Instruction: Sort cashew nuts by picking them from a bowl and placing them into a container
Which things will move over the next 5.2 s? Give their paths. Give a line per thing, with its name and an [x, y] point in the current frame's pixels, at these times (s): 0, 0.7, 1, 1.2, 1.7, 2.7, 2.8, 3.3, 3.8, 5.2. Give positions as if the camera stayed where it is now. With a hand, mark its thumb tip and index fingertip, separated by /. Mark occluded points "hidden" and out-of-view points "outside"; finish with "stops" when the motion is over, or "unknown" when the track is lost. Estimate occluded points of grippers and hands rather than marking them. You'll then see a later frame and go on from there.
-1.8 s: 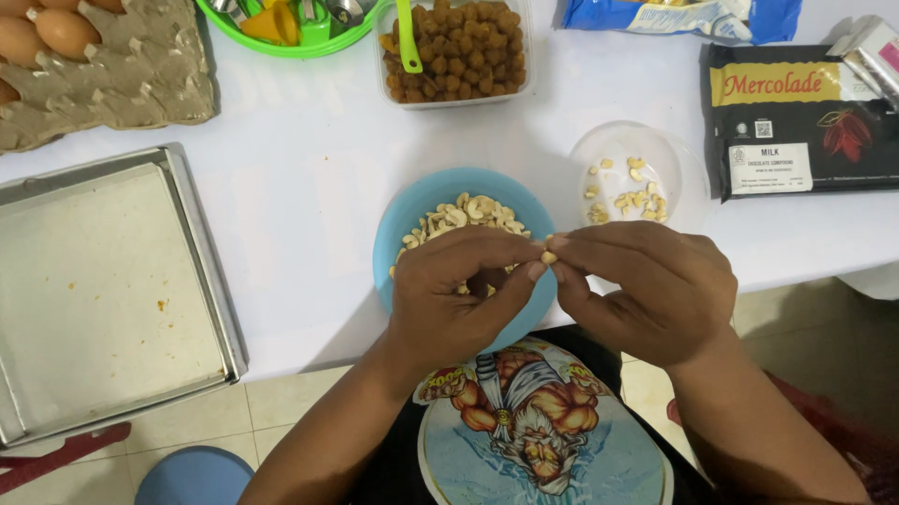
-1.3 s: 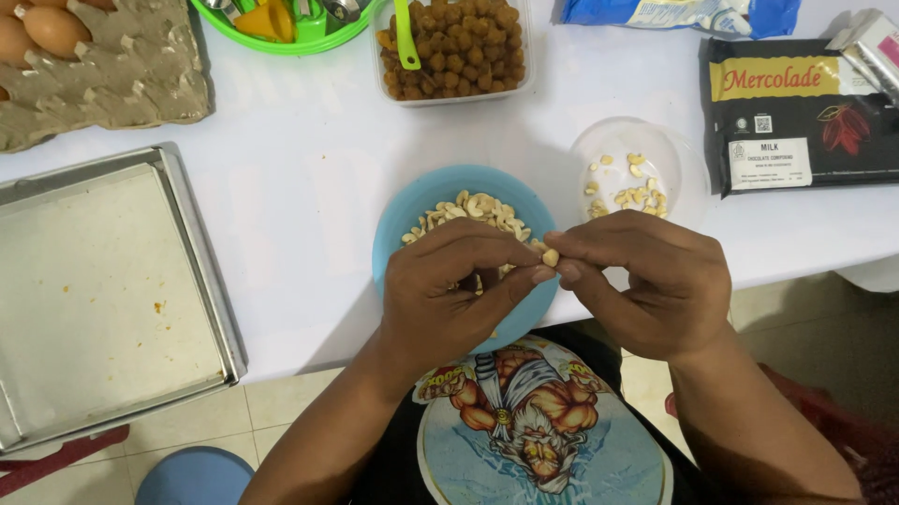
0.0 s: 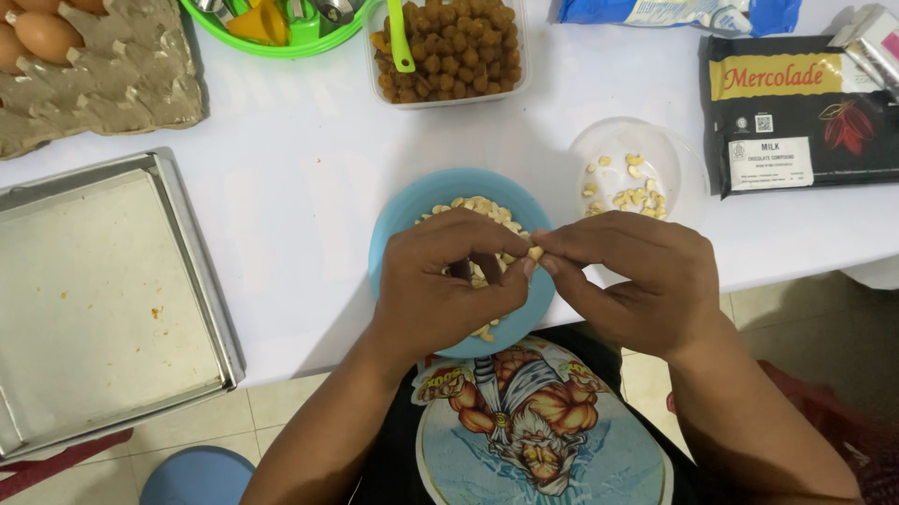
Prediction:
left hand: [529, 262]/[527, 258] [537, 270]/[534, 259] [537, 265]/[535, 264] [541, 272]/[537, 268] [524, 257]/[528, 239] [515, 260]/[504, 268] [517, 261]/[509, 267] [522, 270]/[515, 266] [519, 267]/[515, 258] [393, 218]/[392, 219]
right hand: [546, 255]/[541, 241] [553, 266]/[565, 247] [555, 274]/[561, 241] [557, 270]/[565, 240] [544, 256]/[550, 242] [543, 261]/[532, 248] [544, 261]/[533, 246] [548, 258]/[526, 244] [537, 253]/[519, 228] [478, 196]/[461, 181]

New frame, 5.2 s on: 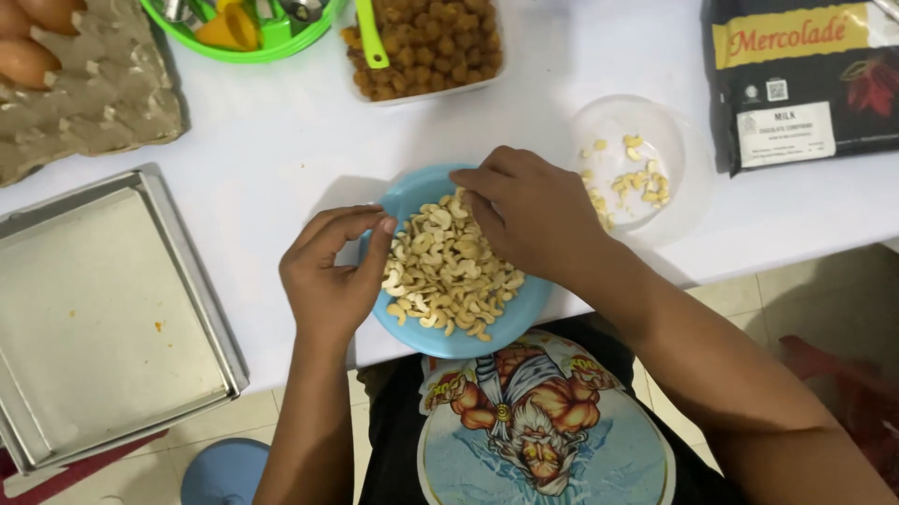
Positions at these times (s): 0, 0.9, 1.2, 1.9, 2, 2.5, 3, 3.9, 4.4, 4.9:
cashew nut: hidden hidden hidden [673, 163] [680, 167] [627, 194] [549, 253] [516, 251] [506, 244] [495, 254]
left hand: [387, 219]/[385, 221] [407, 266]/[392, 249] [431, 282]/[421, 268] [425, 271]/[418, 262] [428, 271]/[420, 262] [438, 266]/[438, 260] [544, 257]/[548, 238] [515, 257]/[513, 247] [502, 253]/[500, 248] [498, 262]/[492, 263]
right hand: [474, 191]/[457, 176] [688, 151]/[677, 129] [654, 185]/[651, 160] [679, 176]/[679, 159] [678, 182]/[691, 164] [636, 203]/[635, 194] [556, 265]/[557, 250] [526, 251]/[525, 250] [518, 242]/[510, 235] [491, 252]/[499, 251]

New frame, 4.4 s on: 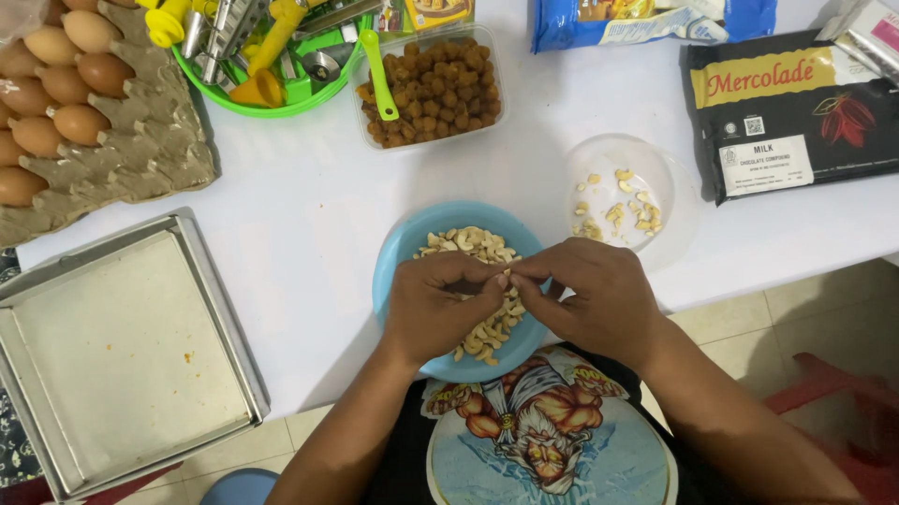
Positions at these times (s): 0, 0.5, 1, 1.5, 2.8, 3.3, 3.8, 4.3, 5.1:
cashew nut: [507, 274] [498, 281] [490, 278] [473, 271] hidden hidden hidden hidden hidden
left hand: [504, 281]/[502, 276] [501, 287]/[496, 288] [488, 283]/[482, 281] [472, 277]/[466, 267] [509, 364]/[520, 367] [537, 345]/[526, 342] [400, 274]/[372, 319] [411, 273]/[399, 324] [449, 282]/[434, 277]
right hand: [518, 272]/[510, 267] [493, 281]/[501, 281] [491, 276]/[497, 278] [480, 267]/[474, 260] [476, 360]/[450, 279] [508, 346]/[470, 262] [659, 227]/[669, 207] [651, 231]/[649, 216] [481, 290]/[473, 279]

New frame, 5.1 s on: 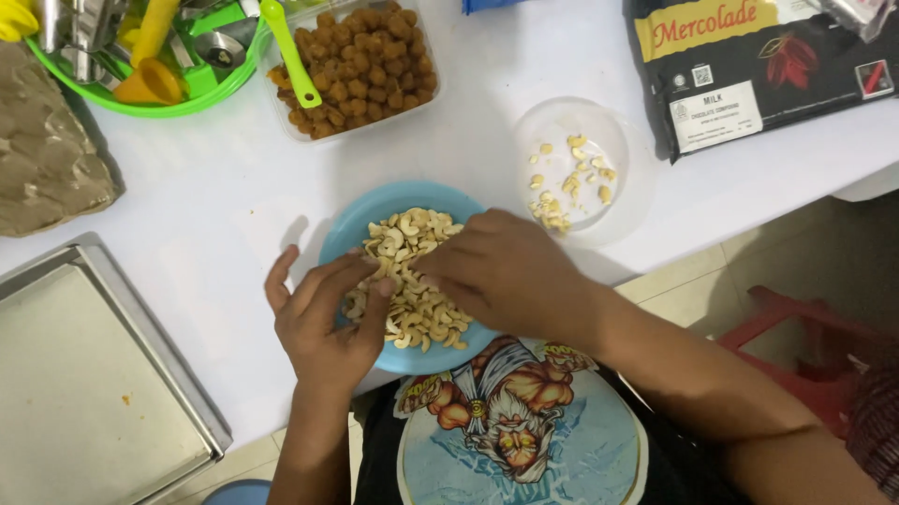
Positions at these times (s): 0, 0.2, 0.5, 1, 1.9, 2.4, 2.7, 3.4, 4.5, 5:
cashew nut: hidden hidden [619, 190] [534, 217] [462, 254] [472, 255] [476, 262] [478, 275] [467, 271] [466, 257]
left hand: [392, 275]/[374, 271] [443, 303]/[416, 253] [440, 296]/[427, 252] [446, 285]/[434, 259] [473, 258]/[464, 245] [474, 262]/[464, 250] [473, 271]/[474, 271] [477, 280]/[472, 283] [475, 285]/[452, 274] [468, 268]/[453, 258]
right hand: [426, 279]/[416, 269] [557, 205]/[549, 197] [617, 192]/[624, 179] [541, 226]/[524, 209] [477, 257]/[460, 253] [490, 248]/[475, 252] [492, 268]/[481, 265] [492, 282]/[487, 273] [474, 276]/[472, 277] [471, 252]/[475, 256]

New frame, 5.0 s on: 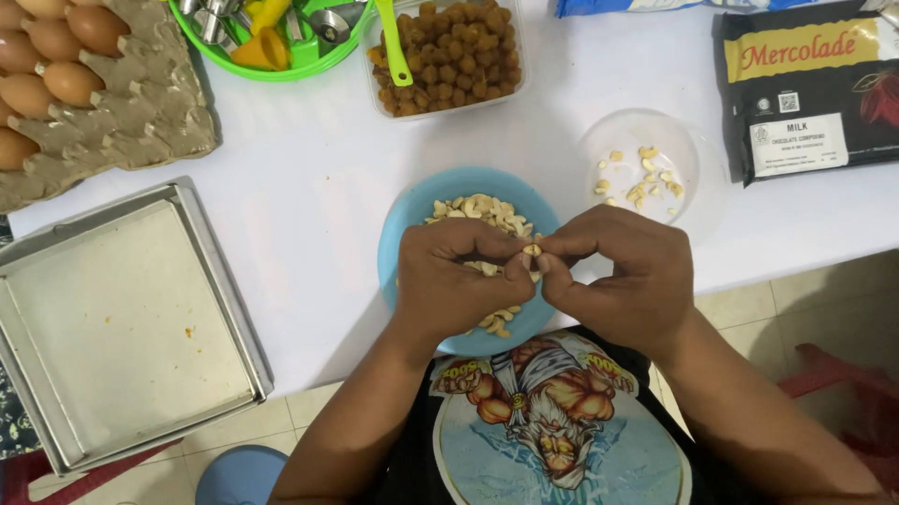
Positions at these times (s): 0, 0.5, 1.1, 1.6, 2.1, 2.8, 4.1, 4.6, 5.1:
cashew nut: [532, 250] [513, 243] hidden hidden hidden hidden hidden hidden hidden
cashew nut: hidden hidden hidden hidden hidden [606, 239] [547, 241] [538, 240] [534, 247]
left hand: [532, 261]/[518, 249] [514, 252]/[514, 235] [454, 288]/[468, 274] [455, 283]/[478, 269] [411, 247]/[427, 240] [445, 245]/[444, 228] [537, 242]/[548, 243] [529, 246]/[533, 236] [532, 260]/[528, 241]
right hand: [540, 245]/[544, 248] [525, 243]/[522, 235] [539, 263]/[522, 250] [686, 193]/[688, 179] [675, 209]/[678, 192] [622, 242]/[611, 237] [558, 244]/[555, 235] [553, 238]/[549, 237] [548, 247]/[540, 235]

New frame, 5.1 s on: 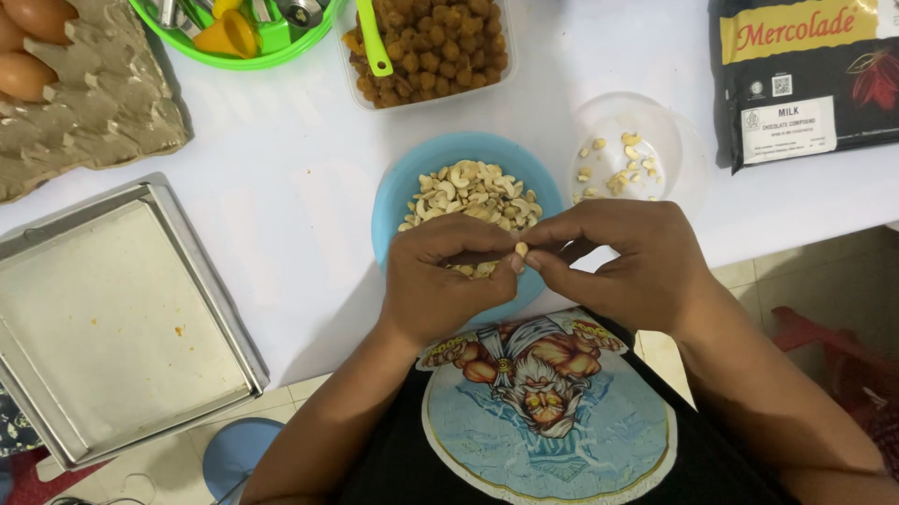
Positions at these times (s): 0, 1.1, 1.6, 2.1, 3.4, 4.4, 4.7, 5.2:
left hand: [519, 259]/[516, 240] [524, 261]/[509, 253] [515, 252]/[508, 246] [469, 246]/[464, 228] [511, 254]/[520, 236] [459, 228]/[455, 228] [460, 229]/[456, 223] [471, 239]/[461, 217]
right hand: [536, 250]/[527, 239] [522, 241]/[522, 246] [534, 244]/[525, 239] [529, 228]/[512, 215] [593, 221]/[603, 204] [595, 195]/[591, 166] [600, 196]/[601, 187] [690, 173]/[680, 161]

